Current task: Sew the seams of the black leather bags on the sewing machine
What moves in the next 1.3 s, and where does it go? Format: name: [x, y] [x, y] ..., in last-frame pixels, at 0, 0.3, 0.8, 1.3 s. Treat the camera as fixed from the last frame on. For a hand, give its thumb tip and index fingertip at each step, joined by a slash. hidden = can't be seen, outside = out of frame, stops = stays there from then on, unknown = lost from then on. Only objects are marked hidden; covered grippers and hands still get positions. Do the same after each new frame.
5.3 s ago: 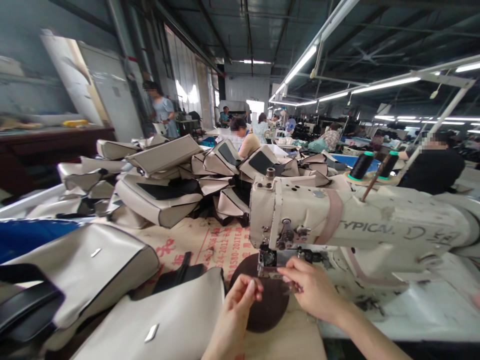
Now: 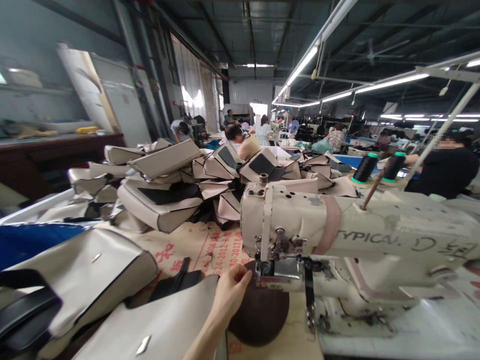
left hand: [252, 272]/[246, 283] [245, 279]/[240, 289] [243, 292]/[235, 307] [250, 295]/[248, 291]

